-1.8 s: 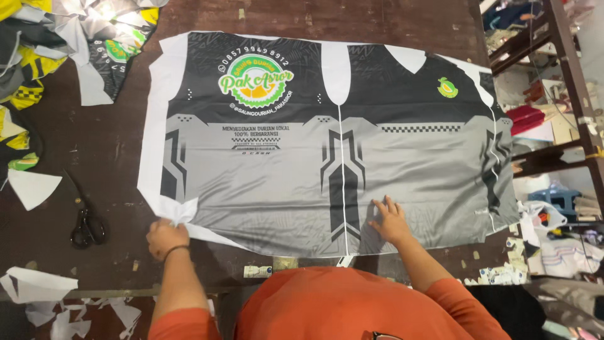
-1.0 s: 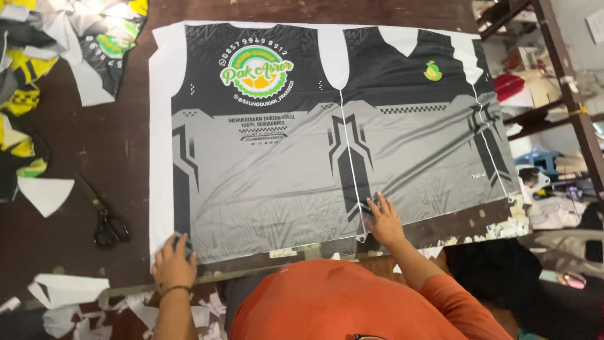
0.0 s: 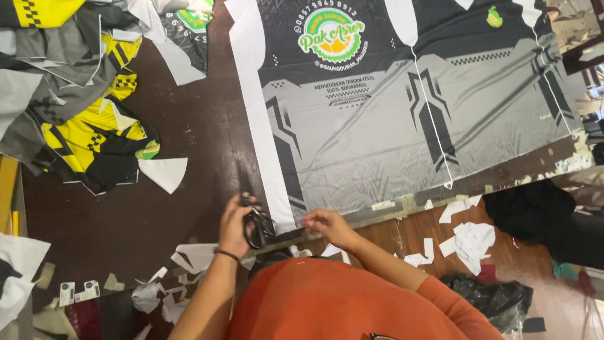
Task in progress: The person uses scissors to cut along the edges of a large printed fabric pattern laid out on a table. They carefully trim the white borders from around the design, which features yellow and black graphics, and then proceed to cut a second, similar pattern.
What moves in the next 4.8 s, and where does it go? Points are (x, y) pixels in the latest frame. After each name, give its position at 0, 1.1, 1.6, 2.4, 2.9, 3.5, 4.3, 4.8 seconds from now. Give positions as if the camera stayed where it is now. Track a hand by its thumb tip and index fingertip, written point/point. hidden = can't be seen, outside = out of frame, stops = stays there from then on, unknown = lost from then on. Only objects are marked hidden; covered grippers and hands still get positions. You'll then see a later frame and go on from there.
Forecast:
black scissors: (257, 223) (310, 264) (308, 265) (300, 240) (295, 228) (295, 215) (289, 188) (287, 175)
left hand: (253, 208)/(245, 193) (275, 245)/(280, 227) (269, 243)/(281, 229) (264, 242)/(277, 229) (263, 244)/(276, 229) (275, 186)/(268, 152) stops
right hand: (308, 225)/(303, 221) (304, 281)/(312, 286) (301, 277)/(310, 283) (287, 250)/(298, 258) (283, 236)/(294, 246) (284, 221)/(293, 233) (278, 192)/(288, 202) (275, 177)/(285, 188)

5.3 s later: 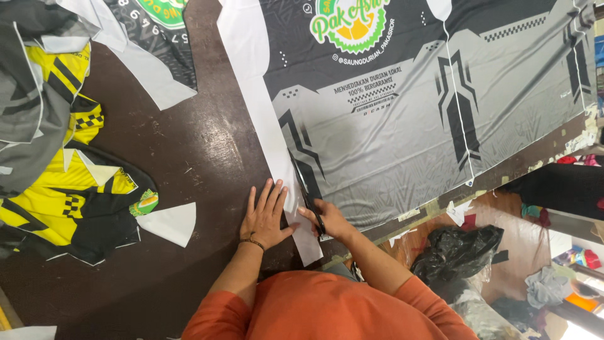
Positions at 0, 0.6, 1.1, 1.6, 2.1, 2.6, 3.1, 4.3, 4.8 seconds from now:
black and gray printed jersey fabric: (437, 90) (437, 90) (437, 90) (437, 90) (437, 90) (429, 97) (449, 115) (443, 104) (443, 104)
black scissors: (308, 198) (302, 179) (294, 163) (288, 141) (284, 132) (369, 199) (371, 225) (266, 177) (260, 175)
white fabric border strip: hidden hidden hidden hidden hidden (276, 154) (305, 199) (261, 130) (261, 130)
left hand: (300, 225)/(287, 187) (298, 225)/(287, 188) (298, 223)/(285, 187) (296, 221)/(283, 186) (296, 221)/(283, 187) (284, 207)/(283, 182) (310, 193)/(306, 170) (267, 141)/(252, 106) (265, 139)/(250, 104)
right hand: (299, 209)/(310, 216) (290, 187)/(302, 197) (282, 171)/(295, 180) (274, 146)/(287, 158) (271, 136)/(285, 147) (362, 214)/(377, 214) (358, 242)/(372, 241) (255, 185)/(251, 200) (249, 179)/(246, 195)

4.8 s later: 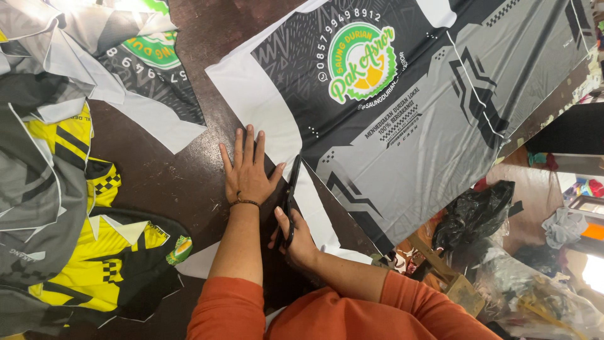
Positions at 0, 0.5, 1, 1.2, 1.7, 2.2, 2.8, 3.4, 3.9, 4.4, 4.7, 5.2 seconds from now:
black scissors: (288, 200) (291, 199) (296, 196) (300, 196) (316, 185) (321, 176) (316, 154) (311, 138) (301, 118) (294, 106) (284, 92) (303, 92)
white fabric border strip: (302, 187) (302, 187) (302, 187) (302, 187) (302, 187) (302, 187) (302, 187) (302, 187) (302, 187) (302, 187) (302, 187) (277, 178)
left hand: (285, 163)/(263, 131) (285, 163)/(263, 132) (285, 163)/(262, 132) (286, 164)/(263, 132) (285, 165)/(263, 133) (285, 165)/(263, 133) (284, 164)/(262, 132) (282, 164)/(261, 132) (280, 163)/(257, 130) (280, 163)/(257, 130) (279, 164)/(256, 131) (261, 176)/(256, 164)
right hand: (279, 208)/(277, 222) (279, 204)/(278, 220) (285, 202)/(287, 217) (288, 202)/(293, 218) (304, 195)/(315, 207) (310, 184)/(322, 193) (305, 162)/(318, 172) (302, 149)/(317, 156) (292, 128)/(307, 137) (286, 116)/(303, 124) (271, 102)/(290, 110) (294, 116)/(315, 116)

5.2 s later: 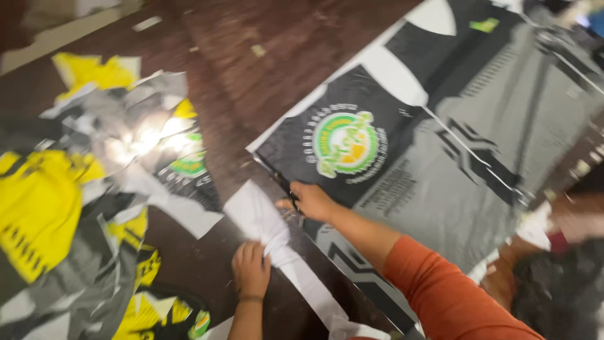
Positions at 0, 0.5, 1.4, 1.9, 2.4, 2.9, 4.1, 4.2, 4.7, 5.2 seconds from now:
black and gray printed jersey fabric: (444, 146) (431, 142) (425, 155) (404, 154) (409, 166) (419, 159) (432, 159) stops
black scissors: (284, 185) (429, 252) (391, 282) (522, 160) (532, 161) (544, 251) (518, 261) (516, 258) (517, 251) (514, 238)
white fabric border strip: (283, 257) outside stops
left hand: (268, 256)/(264, 246) (256, 333)/(245, 307) (327, 217)/(313, 194) (371, 311)/(351, 299) (372, 320)/(340, 318) (471, 268)/(469, 248) (473, 274)/(469, 249) stops
right hand: (279, 205)/(298, 201) (427, 271)/(441, 270) (398, 306)/(398, 290) (537, 181)/(536, 174) (540, 179)/(547, 170) (557, 270)/(564, 276) (522, 274)/(533, 278) (523, 273)/(534, 277) (519, 264)/(526, 268) (513, 253)/(522, 256)

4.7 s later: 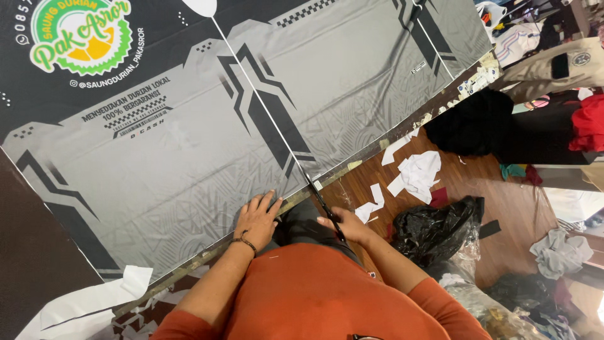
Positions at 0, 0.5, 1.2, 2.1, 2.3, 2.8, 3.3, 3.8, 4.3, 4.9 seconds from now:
black scissors: (325, 207) (314, 192) (305, 177) (293, 157) (292, 155) (283, 139) (281, 134) (274, 119) (264, 103) (261, 97)
left hand: (275, 223)/(280, 200) (273, 223)/(279, 202) (273, 220)/(277, 204) (274, 212)/(277, 203) (273, 211)/(277, 202) (242, 110)/(233, 92) (256, 108)/(233, 72) (257, 109)/(234, 71) (257, 112)/(236, 74) (257, 117)/(239, 78)
right hand: (317, 218)/(331, 224) (304, 206)/(319, 211) (295, 187)/(309, 194) (280, 165)/(296, 174) (279, 164)/(294, 173) (271, 149)/(286, 158) (274, 148)/(288, 155) (262, 131)/(279, 140) (252, 114)/(269, 125) (249, 106)/(264, 117)

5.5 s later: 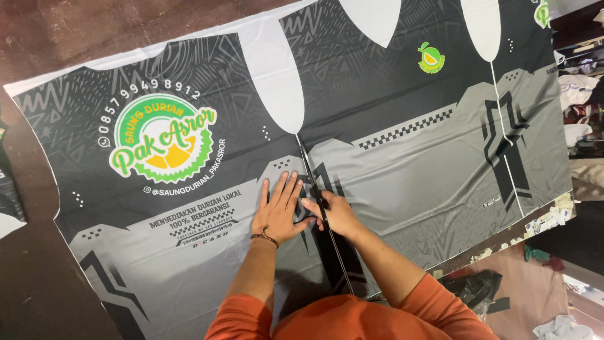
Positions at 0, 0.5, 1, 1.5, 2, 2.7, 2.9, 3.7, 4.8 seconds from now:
black scissors: (315, 191) (316, 183) (345, 146) (341, 144) (330, 156) (312, 157) (309, 159) (295, 153) (269, 129)
right hand: (301, 201)/(313, 210) (305, 198)/(315, 204) (352, 166)/(364, 159) (350, 163)/(362, 157) (330, 176)/(347, 173) (307, 178)/(322, 181) (301, 177)/(316, 180) (287, 172)/(297, 177) (253, 142)/(271, 155)

